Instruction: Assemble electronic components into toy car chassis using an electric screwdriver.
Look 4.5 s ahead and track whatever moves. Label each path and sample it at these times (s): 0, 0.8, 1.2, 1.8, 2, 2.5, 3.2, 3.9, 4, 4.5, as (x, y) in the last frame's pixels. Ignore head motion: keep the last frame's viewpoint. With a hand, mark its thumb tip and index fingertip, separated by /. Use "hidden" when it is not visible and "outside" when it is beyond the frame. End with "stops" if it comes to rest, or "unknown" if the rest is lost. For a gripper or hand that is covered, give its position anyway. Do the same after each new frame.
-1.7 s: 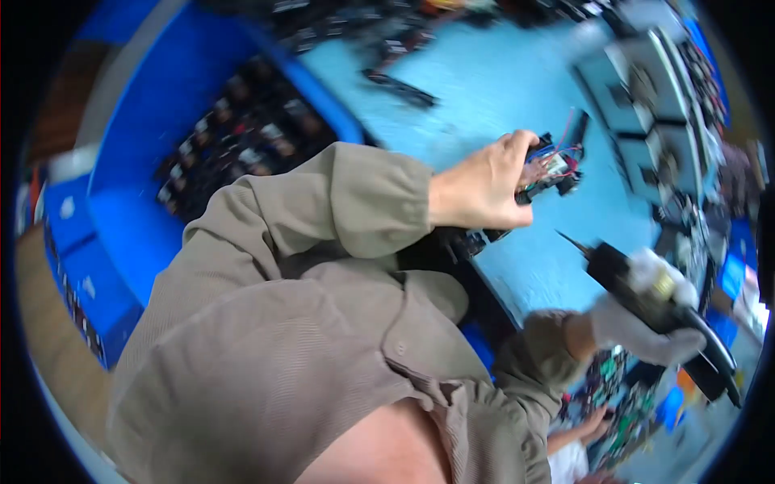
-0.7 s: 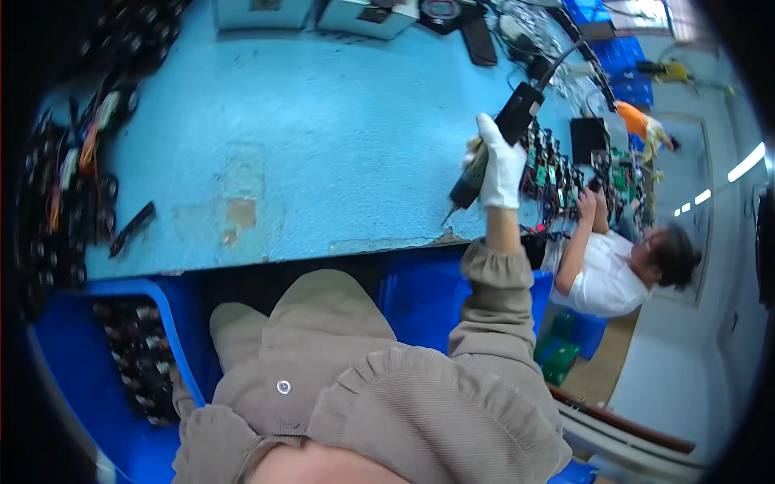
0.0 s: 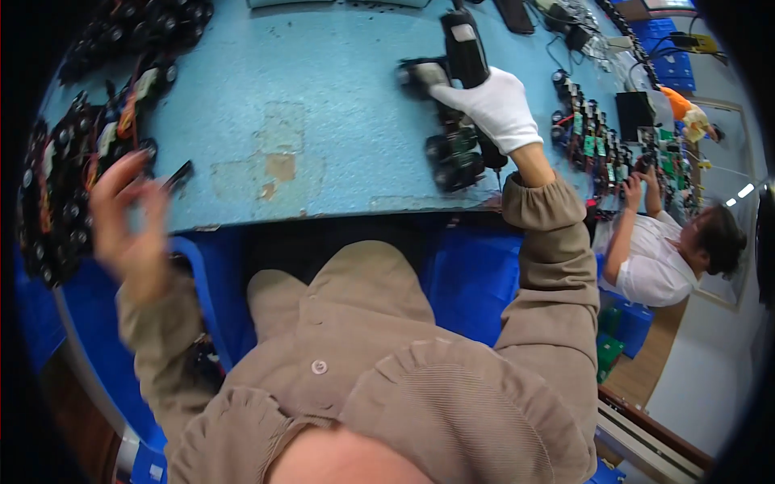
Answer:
black electric screwdriver: (475, 85) (375, 91) (384, 99) (388, 100) (408, 73) (437, 21) (454, 102) (331, 62) (330, 56) outside
black toy car chassis with wires: (448, 125) (327, 142) (318, 144) (317, 142) (312, 147) (312, 147) (311, 150) (309, 134) (310, 130) (306, 139)
left hand: (152, 195)/(132, 169) (227, 100)/(239, 94) (261, 103)/(260, 83) (323, 49)/(328, 39) (247, 109)/(251, 99) (278, 209)/(285, 210) (303, 163)/(301, 153) (306, 132)/(294, 103) (305, 134)/(298, 99) (301, 151)/(288, 106)
right hand: (445, 90)/(466, 93) (329, 113)/(348, 109) (345, 114)/(357, 115) (349, 108)/(357, 112) (365, 69)/(367, 79) outside (463, 91)/(432, 80) (297, 68)/(291, 69) (297, 59)/(292, 66) outside

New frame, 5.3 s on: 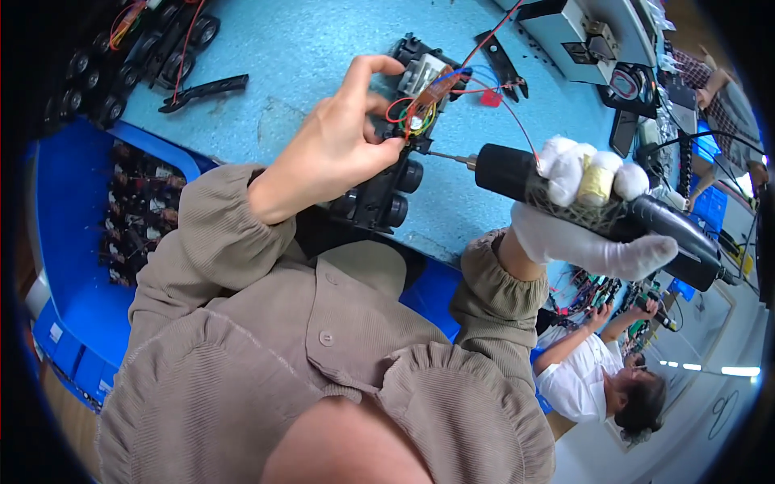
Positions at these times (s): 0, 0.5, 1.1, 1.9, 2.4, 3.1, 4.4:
black electric screwdriver: (599, 206) (576, 168) (575, 216) (645, 203) (566, 166) (566, 169) (685, 29)
left hand: (394, 142)/(395, 76) (393, 143)/(393, 81) (399, 166)/(379, 91) (442, 77)/(449, 65) (446, 76)/(456, 66) (413, 81)/(412, 70) (385, 158)/(423, 106)
right hand: (668, 254)/(644, 179) (641, 205)/(588, 130) (576, 243)/(516, 162) (695, 247)/(677, 172) (604, 173)/(523, 92) (574, 158)/(506, 111) unknown

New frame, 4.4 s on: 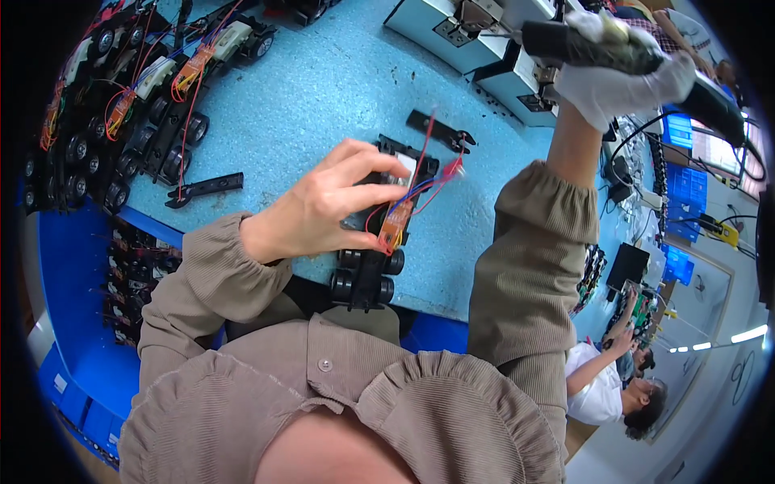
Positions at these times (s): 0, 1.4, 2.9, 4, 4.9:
black electric screwdriver: (636, 67) (571, 317) (525, 285) (624, 155) (532, 298)
black toy car chassis with wires: (381, 224) (367, 259) (366, 250) (377, 245) (372, 242)
left hand: (374, 239)/(402, 195) (372, 277)/(388, 231) (382, 270)/(393, 223) (381, 260)/(396, 211) (376, 256)/(398, 207)
right hand: (677, 70)/(660, 47) (637, 378)/(601, 334) (600, 315)/(511, 234) (676, 166)/(634, 116) (593, 343)/(527, 278)

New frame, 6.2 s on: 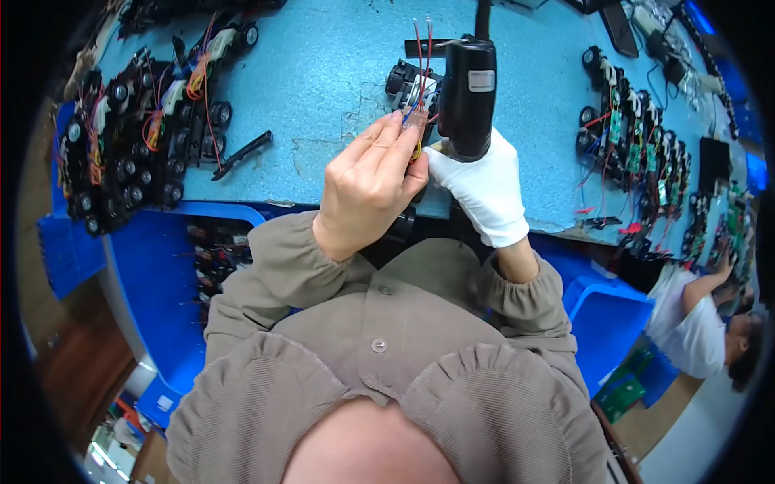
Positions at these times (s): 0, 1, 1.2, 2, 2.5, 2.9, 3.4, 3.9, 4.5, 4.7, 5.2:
black electric screwdriver: (467, 109) (446, 107) (441, 105) (444, 108) (472, 107) (604, 130) (547, 78) (538, 81) (456, 87) (421, 72) (583, 74)
black toy car chassis with wires: (406, 145) (399, 146) (399, 146) (401, 148) (404, 147) (405, 147) (404, 150) (400, 150) (400, 150) (404, 151) (347, 187)
left hand: (419, 155)/(418, 127) (393, 149)/(400, 125) (391, 152)/(394, 125) (395, 152)/(400, 130) (413, 155)/(404, 136) (419, 155)/(410, 138) (428, 160)/(414, 142) (428, 160)/(414, 142) (429, 161)/(416, 140) (434, 168)/(420, 121) (362, 175)/(328, 130)
right hand: (429, 150)/(445, 138) (424, 143)/(437, 132) (425, 142)/(437, 134) (422, 145)/(435, 134) (431, 148)/(446, 136) (718, 195)/(609, 90) (696, 166)/(549, 48) (685, 182)/(541, 51) (521, 254)/(443, 83) (448, 166)/(431, 67) unknown

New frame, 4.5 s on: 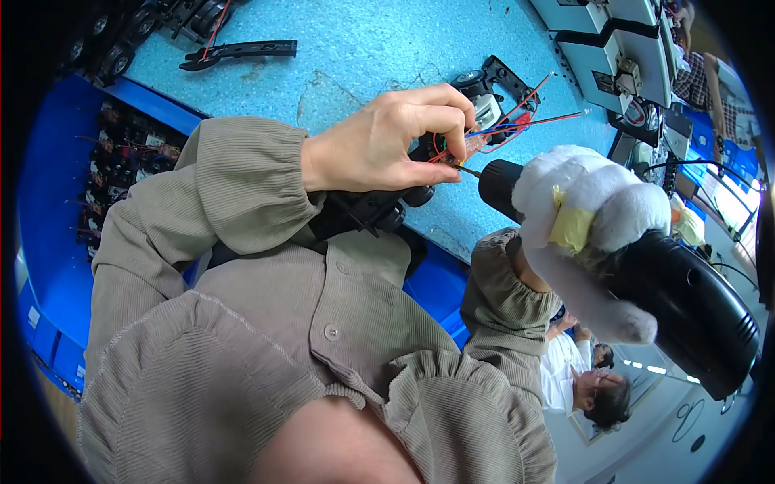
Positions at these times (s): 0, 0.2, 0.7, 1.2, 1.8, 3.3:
black electric screwdriver: (624, 260) (626, 242) (650, 274) (615, 220) (598, 217) (560, 199)
black toy car chassis with wires: (426, 154) (429, 157) (360, 167) (142, 248) (112, 213) hidden
black toy car chassis with wires: hidden hidden hidden hidden (571, 213) (436, 136)
left hand: (447, 181)/(452, 157) (445, 188)/(470, 144) (390, 167)/(389, 96) (139, 228)/(137, 229) (104, 178)/(97, 180) (410, 44)/(403, 70)
right hand: (610, 384)/(602, 223) (639, 365)/(602, 199) (693, 372)/(680, 274) (683, 236)/(646, 214) (596, 197)/(592, 208) (562, 177)/(539, 183)

